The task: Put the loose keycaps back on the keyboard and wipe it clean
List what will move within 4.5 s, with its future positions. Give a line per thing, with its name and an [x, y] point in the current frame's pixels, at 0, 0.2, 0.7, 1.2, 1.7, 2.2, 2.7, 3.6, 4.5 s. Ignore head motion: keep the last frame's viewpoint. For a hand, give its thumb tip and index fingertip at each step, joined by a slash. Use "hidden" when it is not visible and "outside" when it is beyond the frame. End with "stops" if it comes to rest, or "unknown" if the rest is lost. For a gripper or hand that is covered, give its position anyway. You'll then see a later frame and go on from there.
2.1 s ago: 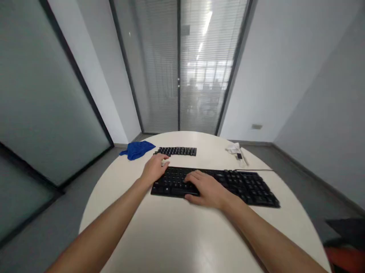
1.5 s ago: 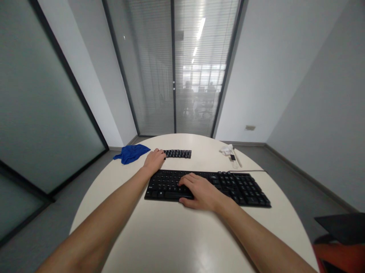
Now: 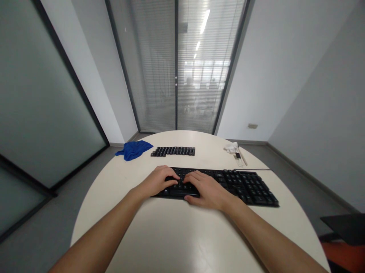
small black keycap: [164, 155] [164, 155] [164, 155] [164, 155] [164, 155] [164, 155] [164, 155] [168, 164] [178, 168]
left hand: [178, 182]/[180, 180] [179, 182]/[181, 182] [176, 182]/[179, 182] [177, 196]/[178, 183] [175, 186]/[176, 185] [163, 162]/[165, 162] [162, 159]/[164, 155] [167, 164]/[171, 164] [180, 172]/[179, 166]
right hand: [187, 198]/[184, 185] [187, 198]/[182, 184] [186, 198]/[180, 184] [184, 197]/[178, 183] [183, 198]/[179, 184] [183, 197]/[179, 185] [183, 198]/[179, 185] [183, 198]/[179, 185] [183, 188]/[181, 181]

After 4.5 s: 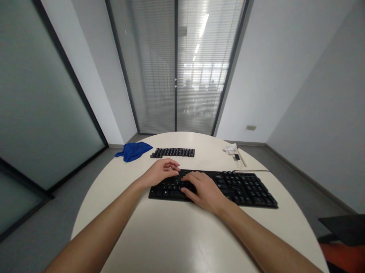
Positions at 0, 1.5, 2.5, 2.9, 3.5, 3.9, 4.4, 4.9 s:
small black keycap: [179, 170] [182, 176] [173, 181] stops
left hand: [180, 174]/[179, 167] [182, 180]/[183, 176] [174, 184]/[173, 183] [173, 183]/[174, 183] [173, 182]/[174, 183] [173, 179]/[175, 172] stops
right hand: [183, 190]/[182, 182] [187, 180]/[184, 176] [184, 185]/[182, 180] [184, 187]/[180, 182] [180, 193]/[175, 184] [179, 199]/[174, 184] stops

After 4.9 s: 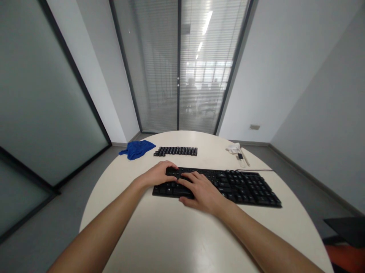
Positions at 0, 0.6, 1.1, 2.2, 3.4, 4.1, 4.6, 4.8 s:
small black keycap: [164, 155] [164, 155] [165, 155] [164, 155] [187, 175] [174, 176] stops
left hand: [176, 179]/[179, 169] [162, 159]/[165, 150] [161, 159]/[167, 154] [163, 157]/[166, 154] [185, 175]/[188, 175] [173, 178]/[175, 179] stops
right hand: [182, 199]/[176, 182] [182, 200]/[177, 182] [182, 200]/[177, 183] [182, 200]/[177, 183] [186, 181]/[186, 175] [187, 181]/[185, 176] [185, 184]/[183, 179] [184, 187]/[181, 181]

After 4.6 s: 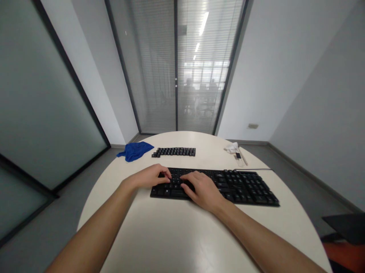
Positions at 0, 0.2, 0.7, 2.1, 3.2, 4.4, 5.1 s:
wide black keycap: [154, 155] [154, 155] [154, 155] [154, 155] [154, 156] [182, 175] [179, 177]
left hand: [170, 181]/[172, 181] [170, 181]/[171, 181] [170, 180]/[171, 182] [170, 180]/[169, 182] [153, 160]/[156, 155] [183, 177]/[182, 174] [177, 177]/[181, 175]
right hand: [183, 185]/[181, 180] [182, 188]/[179, 182] [178, 198]/[173, 189] [177, 197]/[169, 189] [178, 198]/[170, 189] [184, 182]/[180, 175] [180, 183]/[183, 179]

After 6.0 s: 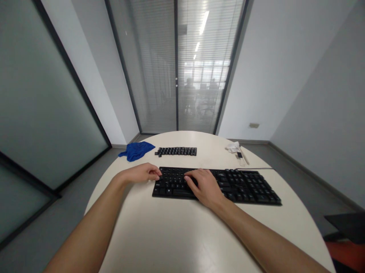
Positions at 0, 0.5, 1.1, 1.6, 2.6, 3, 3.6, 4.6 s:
small black keycap: [160, 155] [160, 155] [160, 155] [160, 155] [160, 155] [160, 155] [162, 160] [185, 174]
left hand: [161, 179]/[161, 179] [160, 180]/[161, 179] [162, 179]/[162, 181] [161, 179]/[162, 165] [157, 160]/[161, 151] [157, 162]/[162, 152] [161, 162]/[164, 160] [181, 174]/[184, 172]

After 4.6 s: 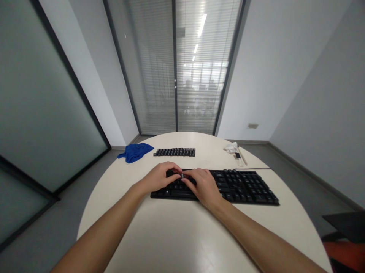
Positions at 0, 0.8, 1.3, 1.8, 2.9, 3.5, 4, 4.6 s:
small black keycap: [182, 175] [166, 177] [166, 180] stops
left hand: [179, 175]/[181, 173] [166, 180]/[167, 179] [166, 182]/[168, 181] [165, 181]/[166, 181] [165, 181]/[166, 182] [155, 162]/[156, 150] [154, 164]/[155, 150] [152, 161]/[157, 157]

